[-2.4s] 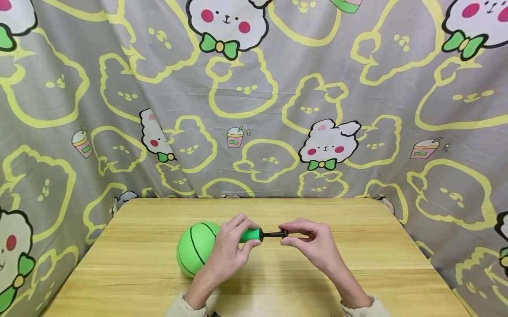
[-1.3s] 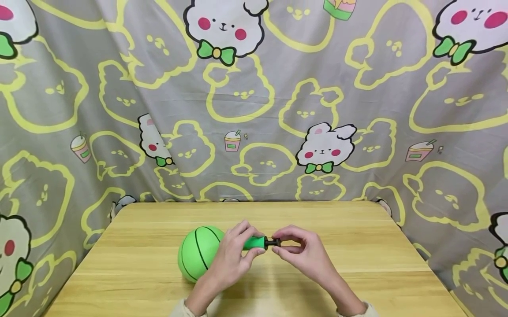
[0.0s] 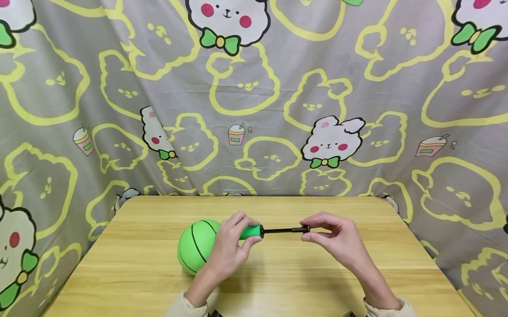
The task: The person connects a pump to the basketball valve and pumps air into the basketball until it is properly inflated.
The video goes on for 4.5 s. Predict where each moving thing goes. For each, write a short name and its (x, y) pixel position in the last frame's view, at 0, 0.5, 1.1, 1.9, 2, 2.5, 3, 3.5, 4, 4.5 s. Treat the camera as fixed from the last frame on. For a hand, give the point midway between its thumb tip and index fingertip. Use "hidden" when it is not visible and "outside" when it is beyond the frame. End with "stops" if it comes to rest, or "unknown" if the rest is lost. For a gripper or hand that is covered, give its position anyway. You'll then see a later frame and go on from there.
green and black hand pump: (248, 232) (252, 235) (255, 238) (254, 234) (253, 234) (246, 230) (246, 231) (250, 235) (254, 239) (256, 239)
left hand: (261, 235) (266, 239) (270, 244) (267, 239) (266, 238) (259, 234) (259, 234) (264, 239) (268, 244) (270, 245)
right hand: (304, 232) (293, 236) (279, 240) (285, 238) (289, 238) (306, 232) (304, 232) (292, 237) (282, 242) (276, 243)

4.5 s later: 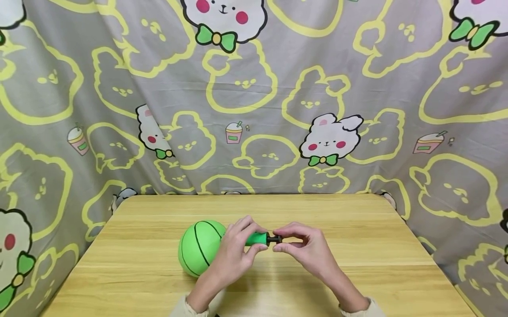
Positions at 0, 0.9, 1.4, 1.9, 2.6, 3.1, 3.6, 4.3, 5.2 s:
small green basketball: (204, 248) (198, 248) (197, 248) (199, 249) (201, 250) (203, 251) (205, 249) (217, 244) (219, 244)
green and black hand pump: (254, 239) (245, 234) (244, 233) (247, 233) (251, 238) (255, 241) (257, 238) (269, 235) (269, 237)
left hand: (268, 244) (258, 238) (258, 236) (260, 237) (265, 242) (269, 247) (261, 239) (231, 238) (234, 240)
right hand: (275, 242) (299, 238) (307, 234) (303, 234) (285, 240) (277, 244) (279, 240) (282, 238) (250, 241)

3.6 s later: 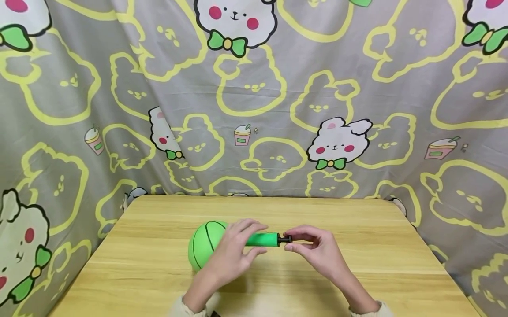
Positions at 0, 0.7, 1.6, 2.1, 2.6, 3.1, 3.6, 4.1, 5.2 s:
small green basketball: (213, 248) (225, 244) (226, 244) (227, 244) (227, 243) (228, 244) (229, 244) stops
green and black hand pump: (264, 240) (276, 237) (275, 239) (275, 236) (276, 240) (278, 240) (280, 242) (282, 244) (286, 245)
left hand: (267, 240) (238, 239) (241, 240) (241, 240) (242, 241) (243, 241) (243, 243) stops
right hand: (286, 242) (289, 240) (257, 242) (251, 241) (252, 244) (253, 244) (256, 247) (258, 248) (262, 250)

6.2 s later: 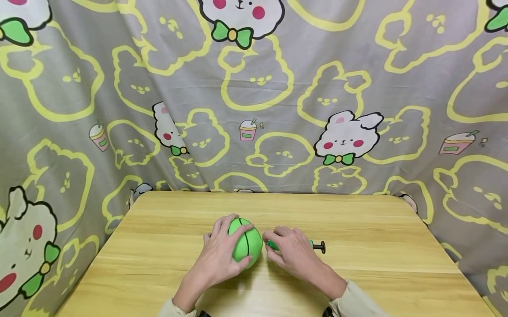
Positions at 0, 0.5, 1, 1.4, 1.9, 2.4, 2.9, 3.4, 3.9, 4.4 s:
green and black hand pump: (293, 246) (295, 247) (295, 247) (296, 249) (297, 251) (297, 251) (297, 251) (300, 252) (313, 251) (316, 252)
right hand: (266, 247) (268, 248) (269, 249) (270, 250) (271, 251) (271, 252) (271, 251) (274, 252) (286, 249) (299, 244)

